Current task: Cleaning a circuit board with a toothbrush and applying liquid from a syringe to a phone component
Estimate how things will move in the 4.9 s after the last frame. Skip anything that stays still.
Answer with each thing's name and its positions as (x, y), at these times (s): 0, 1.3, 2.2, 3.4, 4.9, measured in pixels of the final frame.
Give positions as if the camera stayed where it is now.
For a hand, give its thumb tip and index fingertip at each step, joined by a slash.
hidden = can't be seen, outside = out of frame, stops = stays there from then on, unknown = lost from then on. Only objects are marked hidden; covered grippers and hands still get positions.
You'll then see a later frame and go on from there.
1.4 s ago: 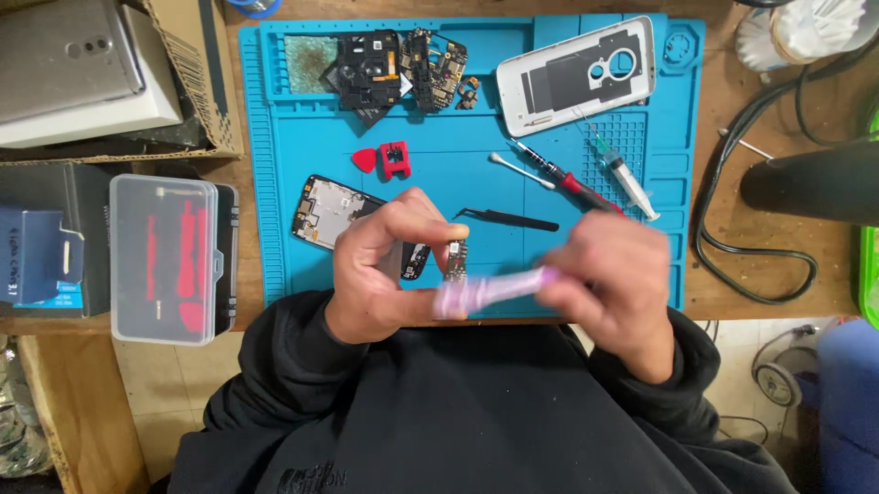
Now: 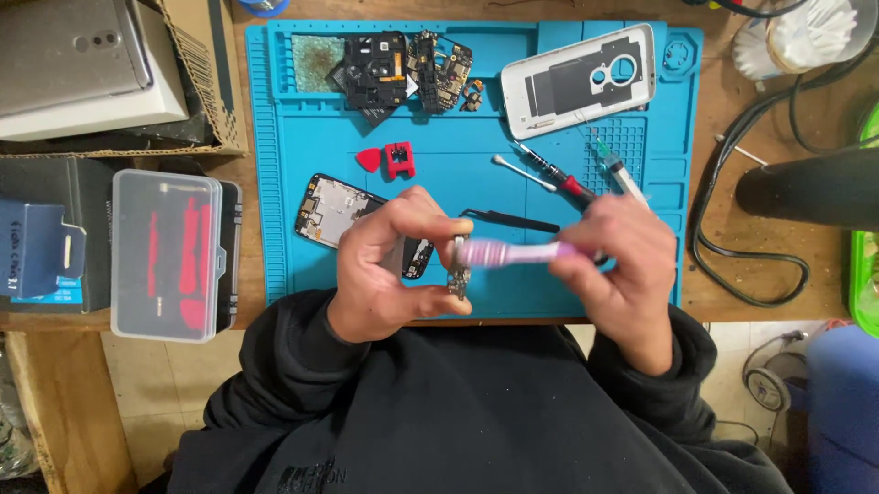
small narrow circuit board: (459, 269) (460, 262) (466, 259) (471, 269) (476, 270)
pink and white toothbrush: (549, 251) (536, 286) (533, 268) (531, 278) (526, 271)
left hand: (475, 313)/(465, 231) (463, 301)/(463, 227) (472, 310)/(467, 234) (461, 303)/(476, 233) (478, 322)/(482, 244)
right hand: (548, 264)/(553, 248) (549, 291)/(554, 260) (540, 272)/(536, 250) (541, 277)/(534, 263) (540, 271)/(530, 257)

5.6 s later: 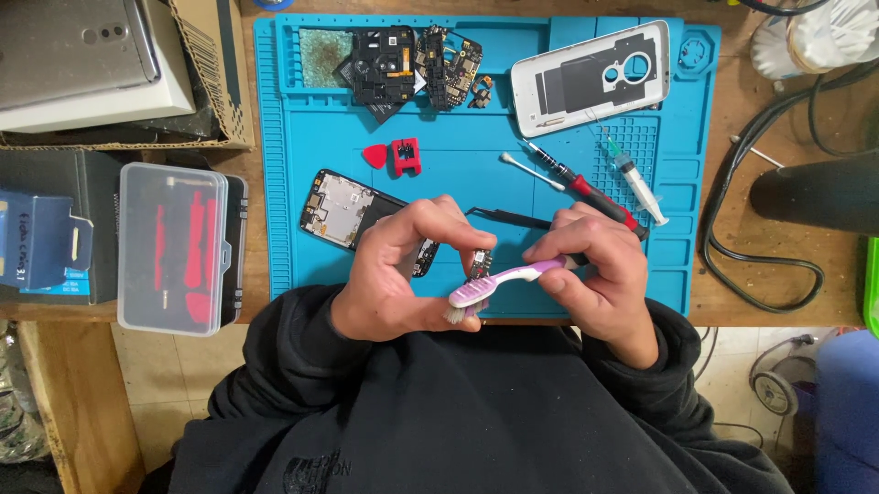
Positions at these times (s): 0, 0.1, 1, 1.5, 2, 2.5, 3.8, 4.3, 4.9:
small narrow circuit board: (479, 269) (479, 269) (458, 248) (462, 257) (462, 259) (460, 262) (474, 266) (458, 261) (364, 242)
pink and white toothbrush: (532, 270) (531, 270) (551, 265) (540, 260) (569, 227) (546, 255) (568, 250) (549, 281) (686, 219)
left hand: (478, 323)/(482, 243) (476, 324)/(484, 242) (466, 291)/(458, 213) (463, 309)/(464, 226) (466, 303)/(460, 222) (471, 303)/(465, 222) (487, 314)/(478, 227) (472, 306)/(461, 217) (393, 286)/(354, 209)
right hand: (545, 273)/(535, 256) (546, 273)/(535, 256) (568, 272)/(562, 243) (549, 266)/(553, 242) (579, 237)/(593, 217) (554, 262)/(568, 242) (557, 251)/(560, 219) (552, 256)/(562, 234) (674, 217)/(695, 223)

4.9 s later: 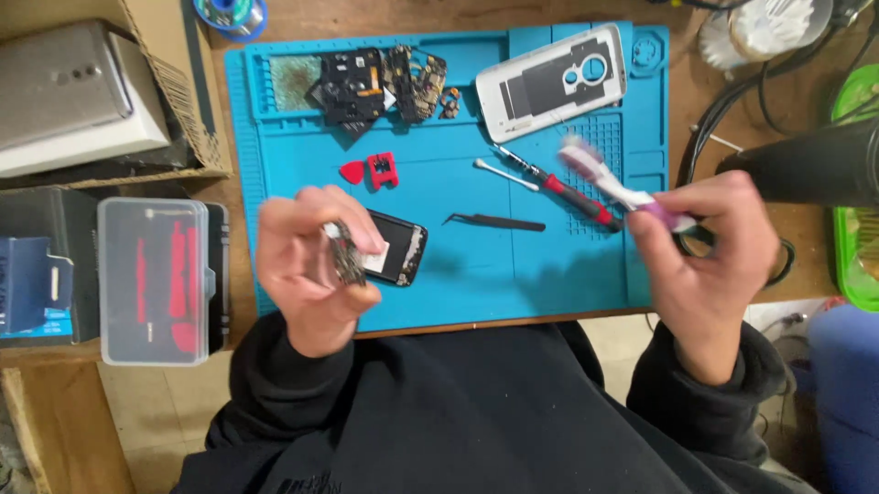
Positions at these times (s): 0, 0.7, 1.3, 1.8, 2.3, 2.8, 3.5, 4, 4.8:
small narrow circuit board: (343, 254) (416, 258) (434, 272) (443, 255) (470, 221) (441, 207) stops
pink and white toothbrush: (639, 202) (482, 277) stops
black curved tweezers: (497, 221) (486, 222) (495, 264) (493, 271) (508, 240) (530, 217) (518, 212) stops
opened black phone chassis: (378, 243) (378, 243) (378, 243) (378, 243) (378, 243) (378, 243) (378, 243) (306, 246) (345, 269)
left hand: (374, 292)/(329, 221) (421, 296)/(424, 219) (441, 311)/(435, 236) (446, 296)/(442, 221) (305, 249)/(237, 172) (348, 260)/(316, 202) (418, 284)/(321, 195) (380, 276)/(267, 202) (297, 248)/(242, 193)
right hand: (640, 206)/(661, 210) (493, 224)/(507, 213) (516, 279)/(520, 261) (509, 281)/(547, 250) (522, 246)/(540, 230) (551, 231)/(568, 191) (530, 225)/(542, 225) (394, 295)/(400, 211) (412, 279)/(406, 229)

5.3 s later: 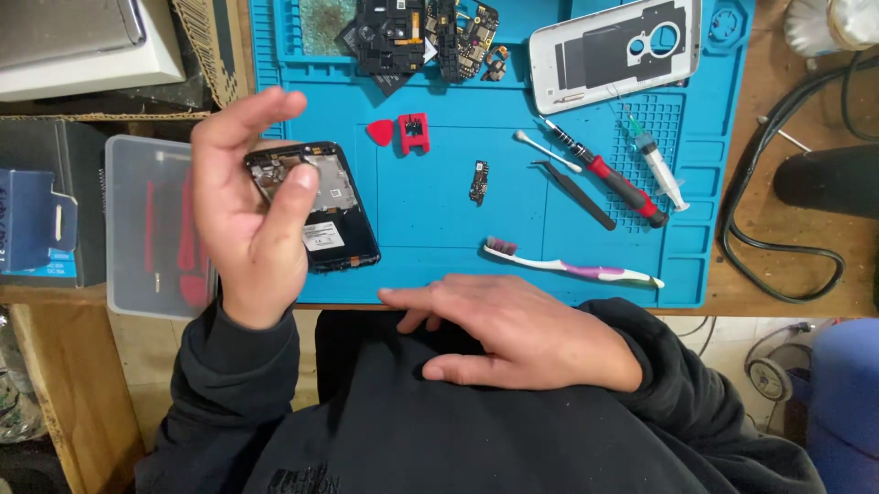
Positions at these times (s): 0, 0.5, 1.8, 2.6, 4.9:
small narrow circuit board: (478, 182) (478, 182) hidden (490, 240) (470, 255)
pink and white toothbrush: (570, 268) (568, 266) (620, 253) stops
opened black phone chassis: (313, 209) (339, 180) stops
left hand: (306, 161)/(273, 102) (331, 128)/(351, 76) (527, 267)/(505, 252) (468, 314)/(464, 297) unknown
right hand: (428, 371)/(383, 295) (559, 284)/(567, 257) (501, 248)/(505, 237) (485, 253)/(508, 249) (465, 269)/(477, 252)

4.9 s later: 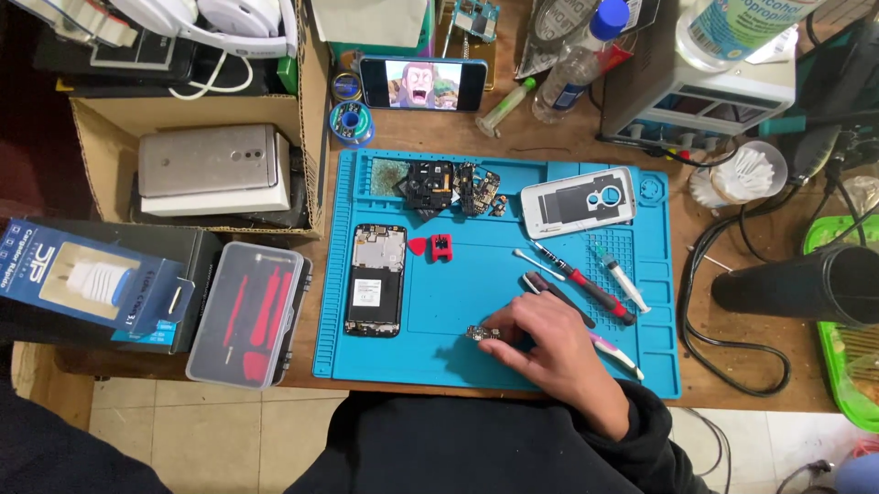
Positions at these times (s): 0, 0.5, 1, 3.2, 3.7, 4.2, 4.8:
small narrow circuit board: (482, 333) (485, 331) (491, 335) (498, 339) (500, 338) (498, 339) (485, 353)
gold circuit board holder: (464, 41) (464, 41) (464, 41) (465, 48) (465, 43) (464, 49) (468, 79)
right hand: (479, 344)/(487, 331) (482, 343)/(488, 329) (486, 347)/(497, 330) (499, 346)/(506, 338) (501, 346)/(508, 337) (498, 347)/(505, 338) (483, 358)/(491, 350)

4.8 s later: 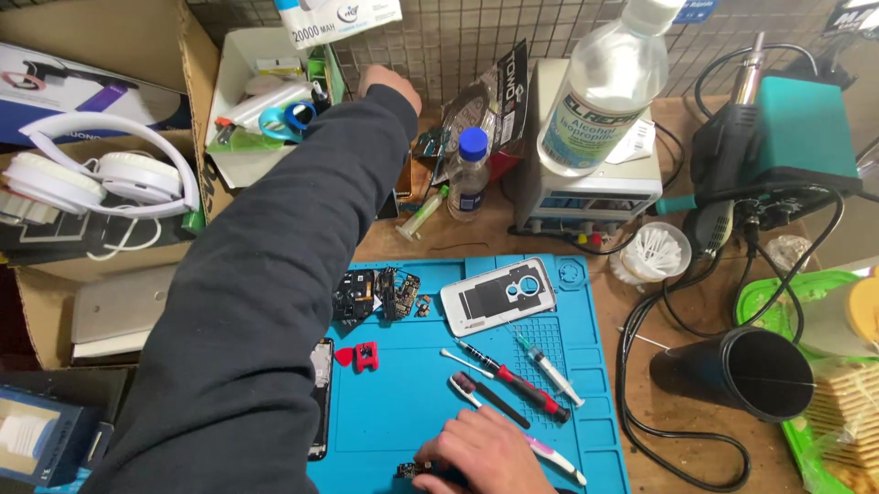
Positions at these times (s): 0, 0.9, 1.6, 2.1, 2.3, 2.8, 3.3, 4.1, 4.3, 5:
small narrow circuit board: (413, 469) (410, 470) (411, 466) (412, 465) (412, 464) (433, 471) outside outside (442, 487) (423, 453)
gold circuit board holder: (411, 176) (401, 135) hidden hidden hidden (325, 362) (336, 481) (387, 463) (373, 436) (357, 424)
left hand: (399, 105)/(395, 115) (400, 103)/(410, 58) (406, 80)/(411, 106) (392, 68)/(390, 102) (384, 74)/(372, 111) (287, 326)/(303, 341) (325, 431)/(343, 396) (325, 408)/(400, 363) (305, 391)/(379, 347) (299, 377)/(377, 350)
right hand: (408, 478)/(422, 463) (406, 480)/(421, 464) (406, 479)/(423, 464) (408, 477)/(422, 460) (407, 476)/(423, 460) (430, 489)/(437, 462) outside outside outside/(447, 483) (456, 458)/(473, 448)

